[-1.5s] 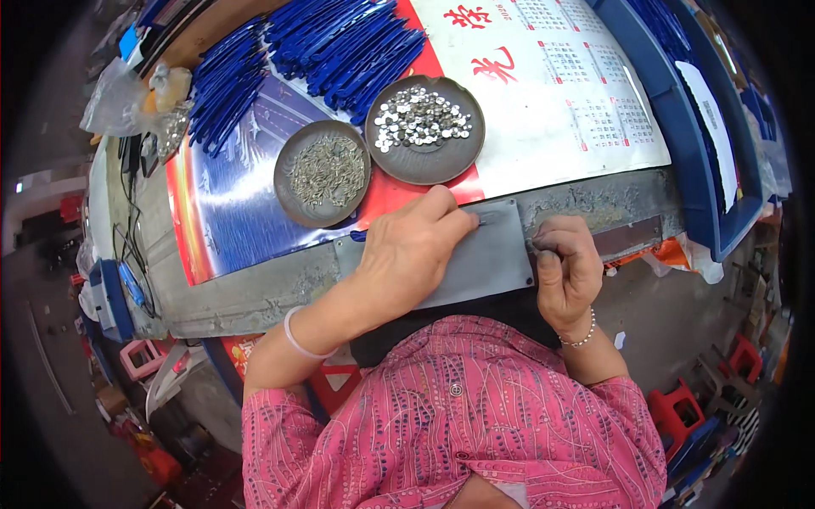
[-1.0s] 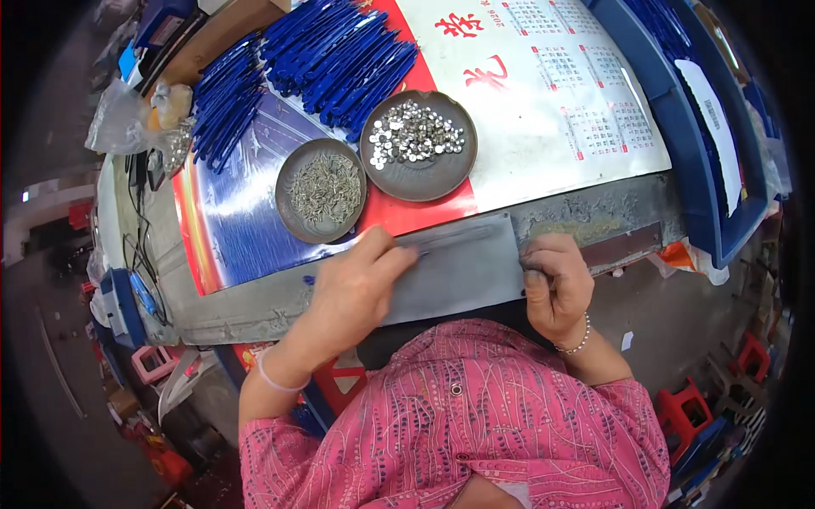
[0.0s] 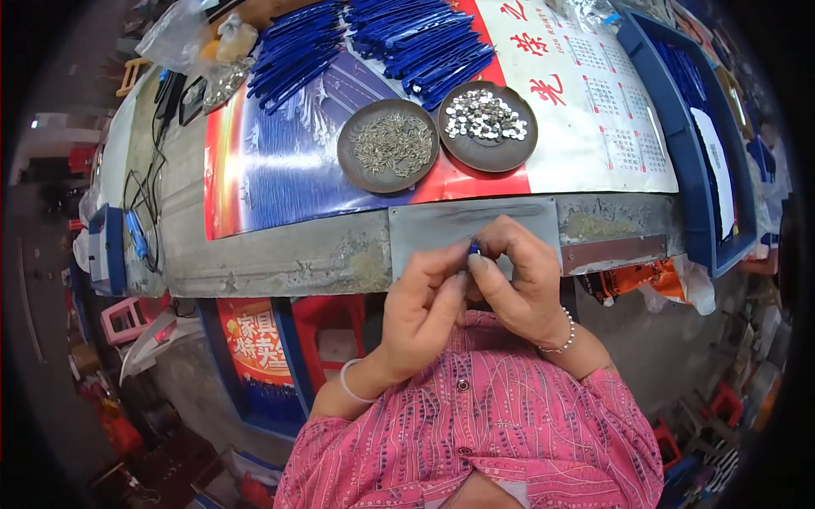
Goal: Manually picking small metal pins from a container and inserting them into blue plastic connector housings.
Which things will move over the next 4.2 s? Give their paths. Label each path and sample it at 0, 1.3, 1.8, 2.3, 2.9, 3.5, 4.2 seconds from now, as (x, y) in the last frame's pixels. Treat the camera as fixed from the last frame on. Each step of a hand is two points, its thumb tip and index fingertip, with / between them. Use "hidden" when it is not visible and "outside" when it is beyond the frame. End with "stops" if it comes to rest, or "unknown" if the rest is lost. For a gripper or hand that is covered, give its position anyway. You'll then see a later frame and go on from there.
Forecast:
blue plastic strip: (474, 251) (467, 264) (464, 266) (462, 269) (464, 273) (454, 282) hidden
left hand: (461, 287)/(465, 249) (459, 297)/(454, 269) (455, 292)/(449, 262) (452, 297)/(446, 276) (458, 297)/(450, 267) (443, 305)/(440, 281) (366, 323)/(358, 301)
right hand: (466, 262)/(482, 252) (458, 272)/(475, 267) (459, 271)/(468, 263) (460, 274)/(469, 267) (460, 277)/(472, 264) (450, 284)/(457, 280) (432, 252)/(419, 252)

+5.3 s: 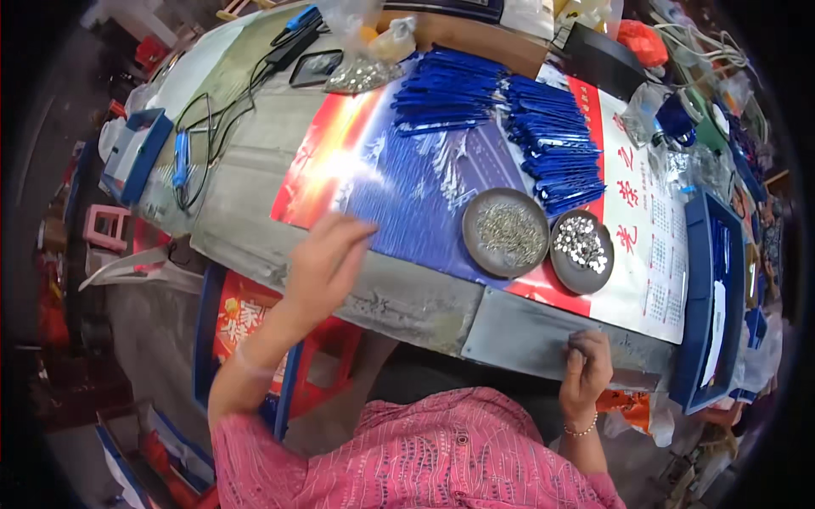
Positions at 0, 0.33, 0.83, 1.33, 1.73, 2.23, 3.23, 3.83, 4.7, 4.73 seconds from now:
blue plastic strip: hidden hidden hidden hidden hidden hidden (456, 138) (450, 134) (360, 160) (361, 176)
left hand: (350, 252)/(357, 238) (478, 135)/(483, 125) (501, 125)/(496, 121) (479, 132)/(473, 129) (470, 129)/(478, 121) (480, 129)/(485, 122) (449, 138)/(454, 130) (438, 140)/(435, 129) (368, 182)/(360, 161) (367, 195)/(358, 175)
right hand: (571, 348)/(572, 343) (571, 346)/(572, 343) (564, 346)/(567, 345) (560, 344)/(563, 343) (555, 343)/(562, 342) (552, 345)/(560, 343) (564, 337)/(569, 328) (484, 151)/(485, 139) (540, 241)/(542, 228) (534, 243)/(536, 229)

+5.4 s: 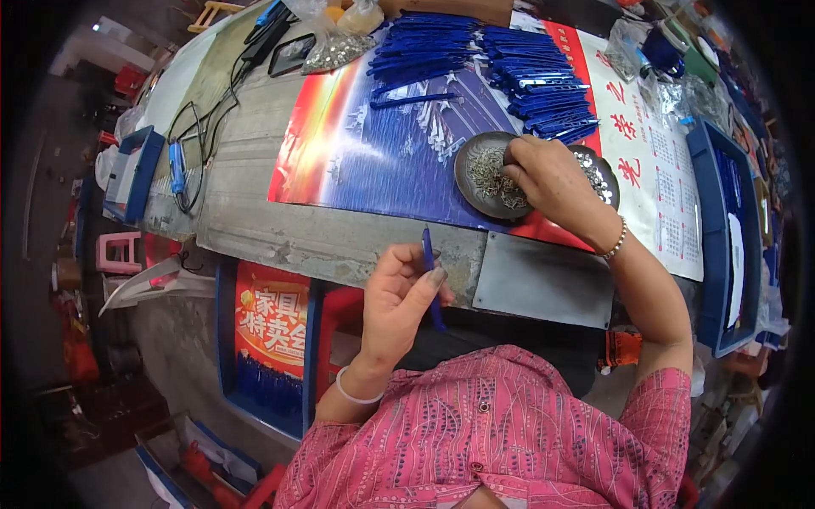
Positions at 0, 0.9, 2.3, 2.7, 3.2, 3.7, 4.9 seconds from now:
blue plastic strip: (432, 277) (485, 284) hidden hidden (538, 290) (527, 282) (544, 274)
left hand: (434, 271)/(431, 257) (472, 293)/(474, 279) (494, 330)/(494, 318) (506, 310)/(532, 284) (527, 302)/(539, 280) (519, 296)/(530, 274) (536, 287)/(543, 261)
right hand: (512, 171)/(519, 165) (520, 165)/(521, 159) (534, 335)/(531, 322) (545, 325)/(539, 304) (608, 225)/(605, 207) (588, 228)/(590, 210) (561, 304)/(570, 292)

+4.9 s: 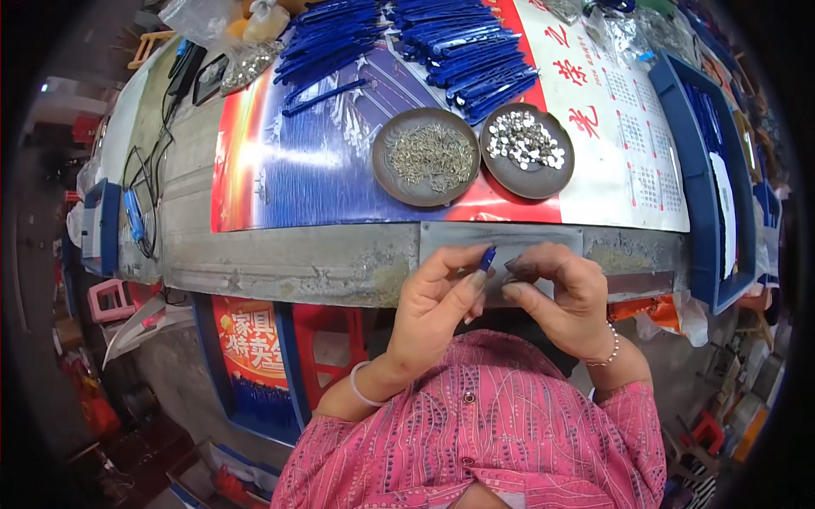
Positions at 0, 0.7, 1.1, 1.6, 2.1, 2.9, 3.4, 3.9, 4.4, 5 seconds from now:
blue plastic strip: (486, 260) (503, 284) (493, 292) (507, 286) (525, 300) (513, 283) (512, 283) (503, 270) (437, 251) (482, 285)
left hand: (477, 277)/(484, 245) (494, 306)/(499, 280) (481, 311)/(482, 289) (494, 314)/(497, 289) (507, 327)/(515, 304) (494, 310)/(505, 285) (495, 309)/(505, 280) (491, 295)/(496, 264) (433, 272)/(432, 241) (474, 302)/(478, 272)
right hand: (510, 291)/(518, 277) (505, 290)/(518, 271) (494, 298)/(505, 285) (494, 297)/(513, 286) (501, 303)/(519, 296) (495, 290)/(512, 283) (491, 299)/(506, 293) (533, 257)/(523, 269) (553, 289)/(553, 271) (538, 314)/(533, 304)

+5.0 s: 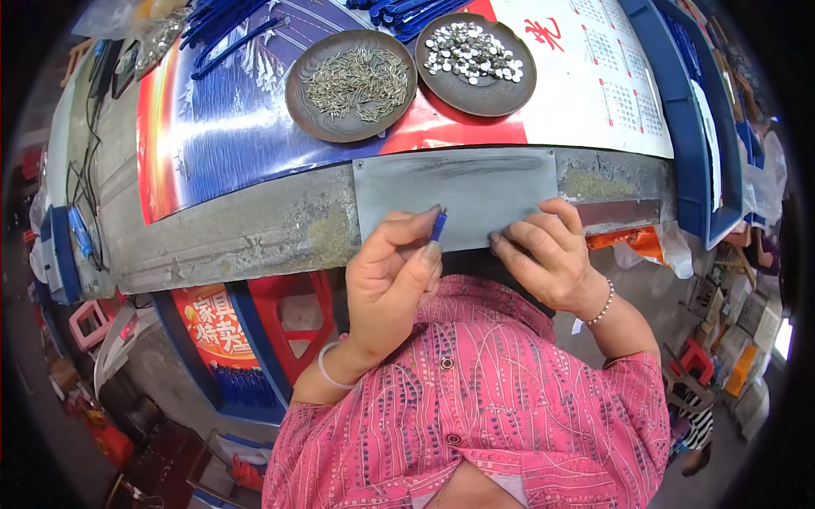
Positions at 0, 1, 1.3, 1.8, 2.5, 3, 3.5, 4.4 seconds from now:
blue plastic strip: (438, 228) (479, 254) (481, 255) (477, 253) (489, 261) (455, 249) (445, 245) (466, 237)
small round silver cap: hidden hidden hidden (483, 249) (495, 261) hidden hidden (471, 237)
left hand: (431, 249)/(431, 212) (462, 276)/(476, 237) (463, 280)/(478, 241) (469, 282)/(464, 249) (469, 283)/(479, 246) (446, 279)/(436, 257) (443, 276)/(429, 254) (447, 253)/(451, 227)
right hand: (511, 253)/(504, 243) (476, 281)/(505, 273) (476, 278)/(509, 265) (474, 270)/(491, 247) (541, 163)/(562, 152) (471, 246)/(533, 162) (464, 241)/(528, 158) (577, 203)/(553, 222)

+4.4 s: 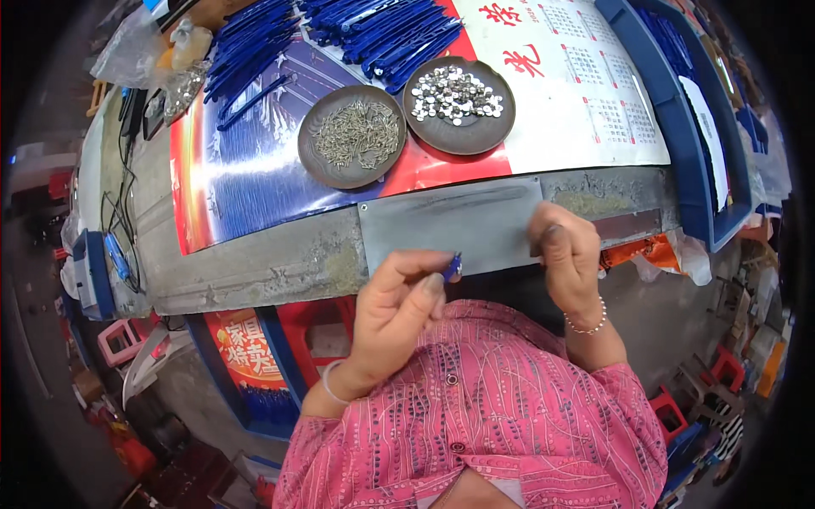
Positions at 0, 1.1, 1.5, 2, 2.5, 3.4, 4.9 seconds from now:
blue plastic strip: (452, 267) (374, 221) (454, 207) (461, 247) (446, 307) (433, 267) hidden
small round silver cap: (458, 267) hidden hidden (466, 247) (459, 269) hidden hidden
left hand: (436, 282)/(439, 260) (465, 230)/(479, 214) (436, 227)/(452, 212) (455, 276)/(454, 240) (443, 286)/(451, 258) (434, 279)/(423, 264) (455, 283)/(449, 258)
right hand: (550, 228)/(538, 247) (565, 240)/(560, 233) (511, 250)/(518, 239) (464, 257)/(472, 245) (472, 240)/(477, 242) (447, 258)/(461, 266) (448, 258)/(467, 269)

